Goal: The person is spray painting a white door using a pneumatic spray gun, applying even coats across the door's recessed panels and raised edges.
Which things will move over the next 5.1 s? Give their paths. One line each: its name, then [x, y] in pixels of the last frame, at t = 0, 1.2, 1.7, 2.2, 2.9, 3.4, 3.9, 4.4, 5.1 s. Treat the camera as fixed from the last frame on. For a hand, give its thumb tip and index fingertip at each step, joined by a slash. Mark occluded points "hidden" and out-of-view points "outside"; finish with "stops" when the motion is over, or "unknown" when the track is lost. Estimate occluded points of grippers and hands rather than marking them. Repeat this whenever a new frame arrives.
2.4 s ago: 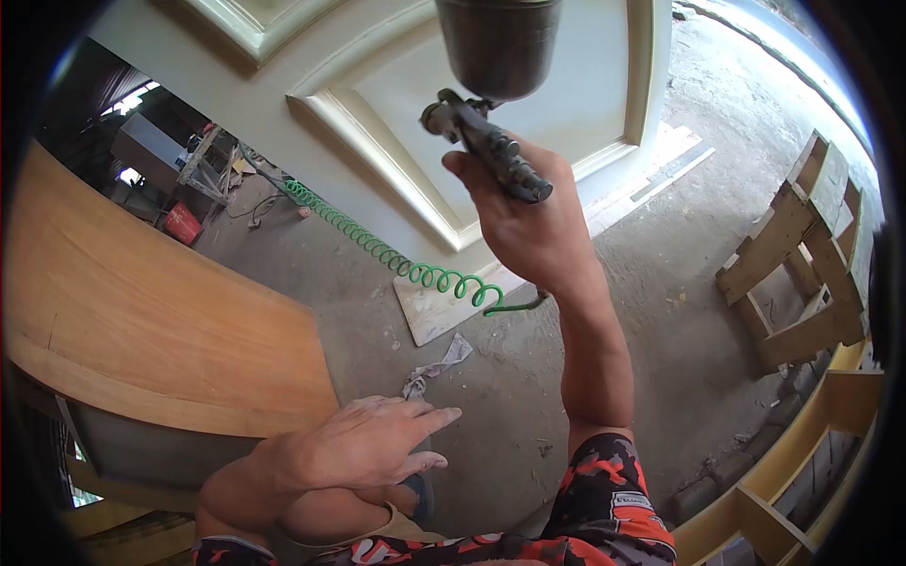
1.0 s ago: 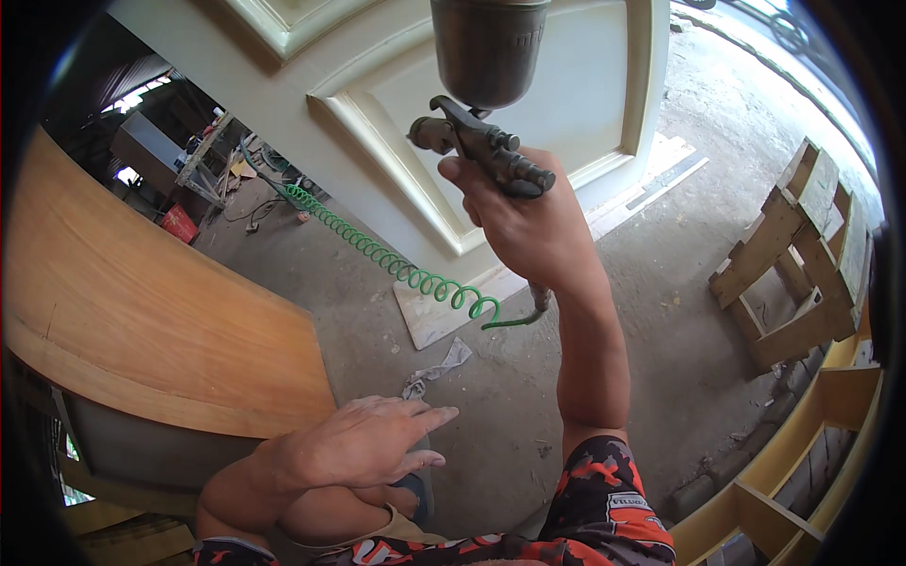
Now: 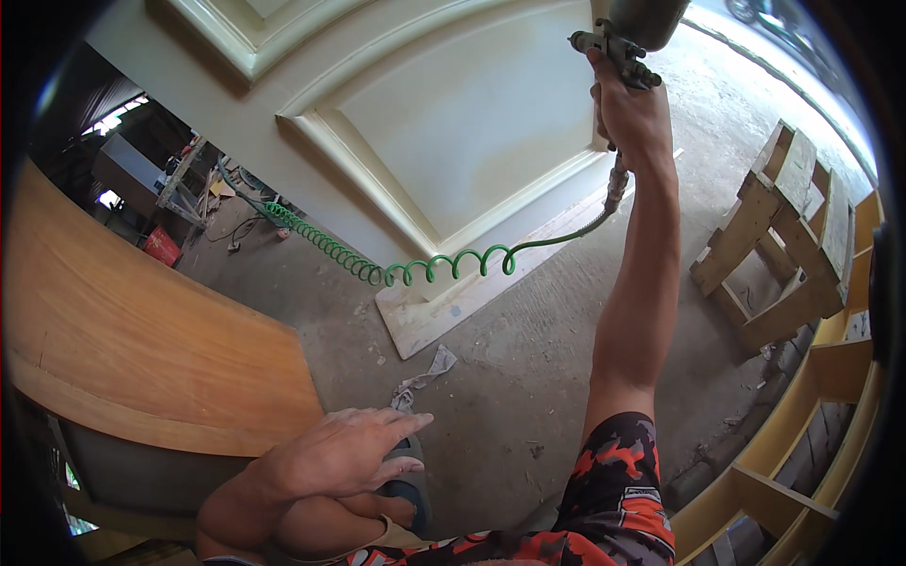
metal spray gun with paint cup: [623, 45] [599, 20] [551, 24] [542, 25] [515, 68] [394, 274] [407, 292] [412, 295] [400, 334]
round metal paint cup lid: hidden hidden hidden hidden hidden [395, 153] [422, 183] [426, 193] [388, 269]
green coiled air hose: [389, 275] [393, 272] [394, 277] [394, 280] [372, 288] [282, 284] [292, 285] [294, 289] [322, 297]
left hand: [417, 467]/[425, 417] [421, 468]/[425, 419] [423, 466]/[427, 418] [421, 467]/[425, 418] [410, 443]/[416, 398] [330, 271]/[353, 261] [367, 284]/[384, 281] [374, 290]/[388, 286] [322, 322]/[296, 241]
right hand: [591, 54]/[596, 92] [560, 8]/[564, 33] [516, 41]/[522, 71] [504, 46]/[516, 76] [482, 94]/[475, 105] [378, 319]/[384, 312] [392, 328]/[399, 327] [398, 332]/[407, 331] [403, 369]/[411, 359]

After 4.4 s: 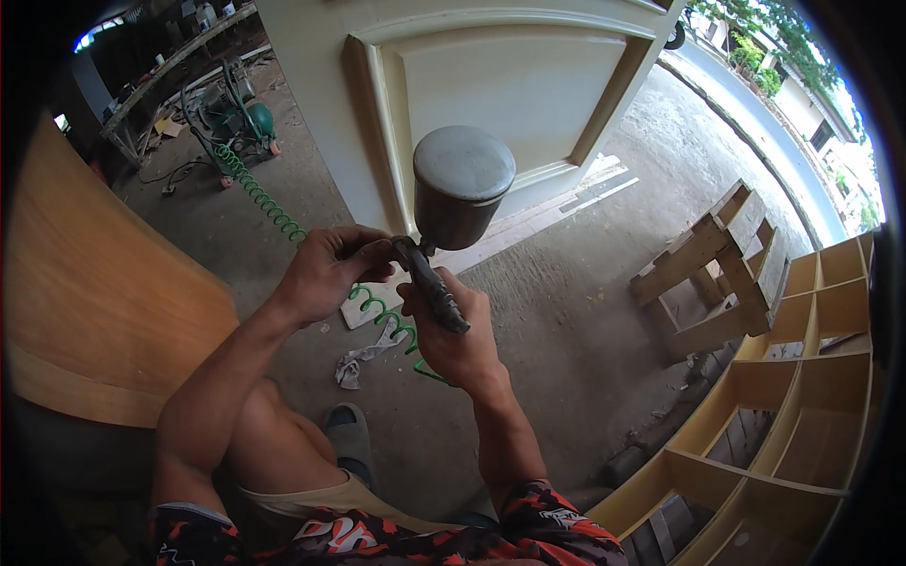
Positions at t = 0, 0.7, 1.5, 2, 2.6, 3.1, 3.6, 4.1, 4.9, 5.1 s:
metal spray gun with paint cup: [425, 258] [396, 296] [357, 351] [368, 345] [382, 345] [378, 342] [371, 325] [370, 326] [366, 325] [368, 308]
round metal paint cup lid: [464, 163] [394, 227] [329, 304] [335, 291] [349, 301] [348, 301] [358, 278] [371, 252] [365, 245] [362, 224]
green coiled air hose: [293, 231] [315, 247] [279, 224] [265, 218] [277, 227] [279, 229] [276, 210] [269, 221] [266, 221] [259, 197]
left hand: [387, 245]/[394, 244] [359, 266]/[344, 171] [323, 327]/[336, 269] [328, 320]/[349, 253] [349, 328]/[372, 259] [345, 330]/[370, 271] [345, 319]/[376, 268] [364, 297]/[400, 251] [376, 308]/[393, 242] [392, 316]/[352, 171]
right hand: [407, 293]/[412, 293] [396, 332]/[403, 323] [365, 384]/[365, 368] [368, 384]/[373, 369] [378, 380]/[380, 364] [379, 382]/[378, 362] [379, 372]/[375, 352] [368, 372]/[358, 341] [368, 372]/[364, 344] [363, 360]/[366, 338]

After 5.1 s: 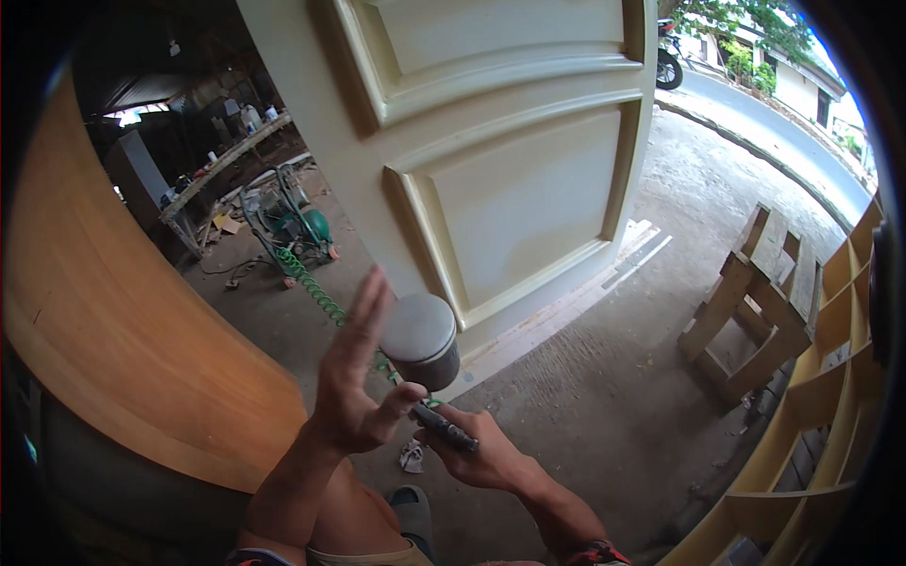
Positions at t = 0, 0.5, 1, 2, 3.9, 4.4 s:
metal spray gun with paint cup: [426, 396] [418, 380] [241, 149] [136, 71] [507, 14] [482, 32]
round metal paint cup lid: [418, 327] [409, 330] [346, 203] [279, 122] outside [539, 2]
green coiled air hose: [330, 306] [354, 266] [297, 142] [210, 124] [323, 75] [303, 90]
left hand: [441, 398]/[402, 289] [446, 345]/[404, 290] outside/[344, 47] unknown
right hand: [423, 439]/[426, 421] [413, 450]/[415, 404] [171, 463]/[253, 317] [67, 229]/[117, 230] [463, 12]/[486, 43] [436, 27]/[456, 66]

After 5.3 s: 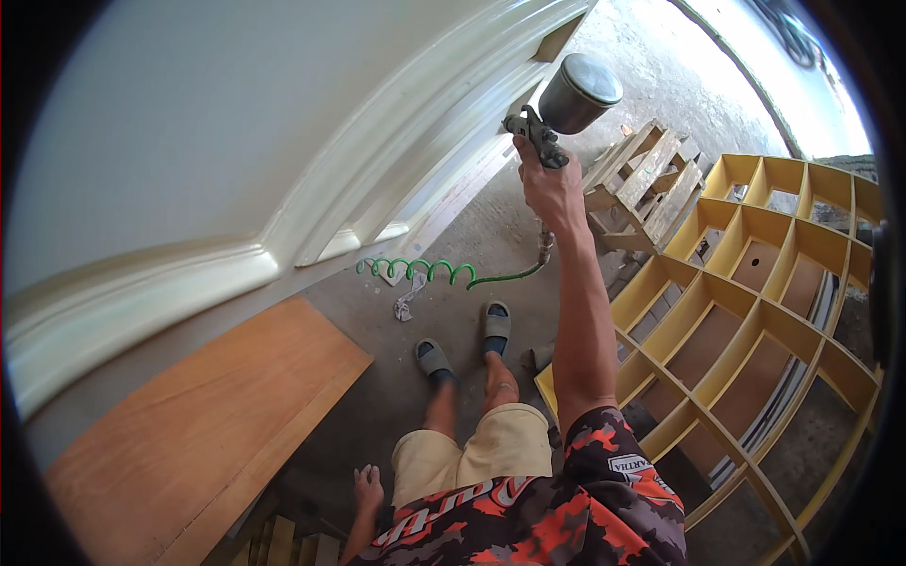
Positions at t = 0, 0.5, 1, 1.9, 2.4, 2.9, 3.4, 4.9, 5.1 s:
metal spray gun with paint cup: [544, 130] [583, 96] [518, 149] [468, 207] [564, 121] [469, 199] [434, 272] [454, 262] [484, 222]
round metal paint cup lid: [592, 78] [632, 56] [561, 90] [509, 151] [618, 73] [509, 135] [470, 213] [480, 206] [526, 174]
green coiled air hose: [429, 270] [450, 246] [434, 272] [415, 291] [437, 267] [413, 290] [395, 314] [427, 279] [447, 281]
right hand: [519, 137]/[525, 166] [557, 102]/[558, 115] [497, 167]/[505, 182] [450, 231]/[458, 234] [538, 127]/[542, 156] [453, 223]/[460, 225] [422, 298]/[434, 301] [456, 291]/[458, 286] [472, 254]/[478, 252]

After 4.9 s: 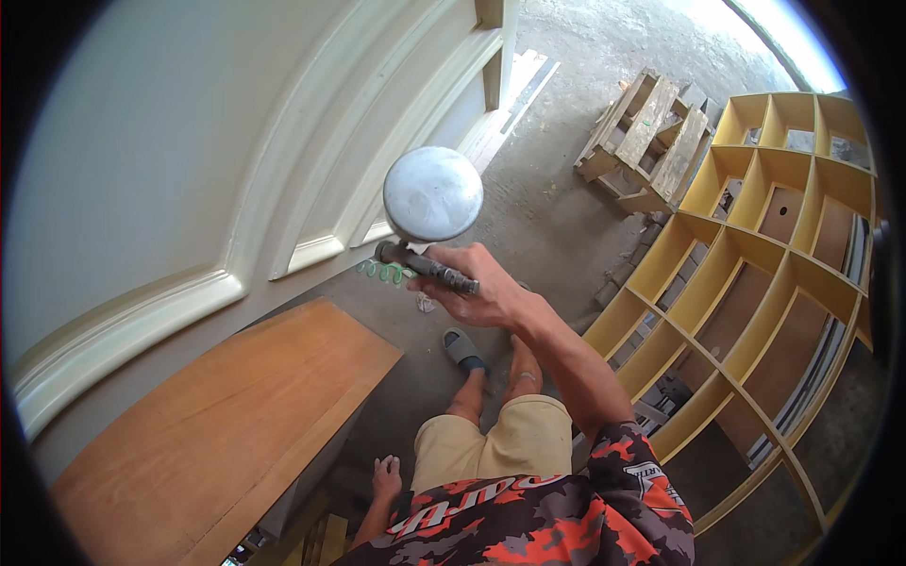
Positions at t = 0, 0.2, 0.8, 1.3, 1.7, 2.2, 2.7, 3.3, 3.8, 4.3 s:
metal spray gun with paint cup: [415, 253] [445, 207] [558, 77] [522, 113] [428, 234] [530, 85] [555, 74] [397, 282] [510, 120] [583, 74]
round metal paint cup lid: [433, 192] [482, 148] [626, 34] [601, 73] [456, 181] [598, 32] [635, 33] [408, 230] [595, 58] [666, 42]
green coiled air hose: [389, 275] [415, 273] [437, 236] [427, 245] [404, 265] [434, 237] [435, 234] [425, 251] [417, 265] [419, 261]
right hand: [420, 283]/[423, 277] [437, 242]/[445, 239] [529, 89]/[535, 120] [503, 130]/[508, 139] [425, 260]/[435, 253] [501, 105]/[506, 119] [526, 89]/[526, 107] [395, 302]/[388, 283] [484, 148]/[491, 158] [541, 87]/[538, 116]

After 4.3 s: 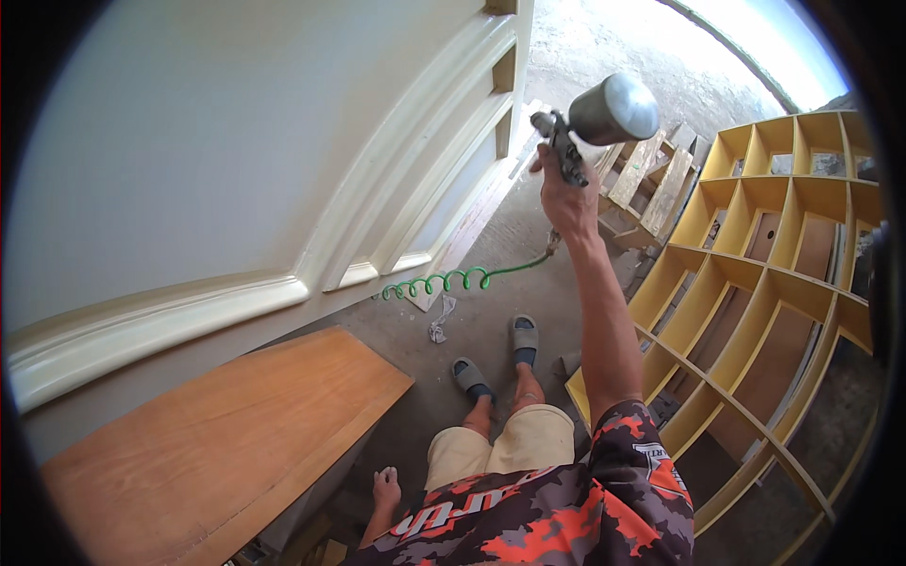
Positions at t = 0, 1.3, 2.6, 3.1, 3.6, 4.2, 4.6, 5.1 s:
metal spray gun with paint cup: [569, 137] [523, 116] [527, 139] [582, 57] [418, 209] [401, 233] [466, 191] [401, 293]
round metal paint cup lid: [631, 106] [567, 41] [572, 68] [627, 3] [433, 95] [430, 129] [547, 112] [445, 216]
green coiled air hose: [446, 282] [412, 312] [423, 316] [433, 284] [379, 358] [355, 365] [367, 353] [369, 367]
left hand: [393, 468]/[390, 469] [392, 470]/[398, 471] [402, 470]/[408, 469] [402, 470]/[408, 471] [406, 465]/[411, 463] [409, 467]/[418, 466] [411, 461]/[422, 461] [415, 457]/[422, 458]
right hand: [538, 150]/[536, 171] [489, 135]/[507, 168] [489, 160]/[504, 184] [548, 67]/[556, 89] [404, 252]/[417, 241] [391, 272]/[406, 270] [432, 233]/[449, 247] [394, 334]/[398, 323]

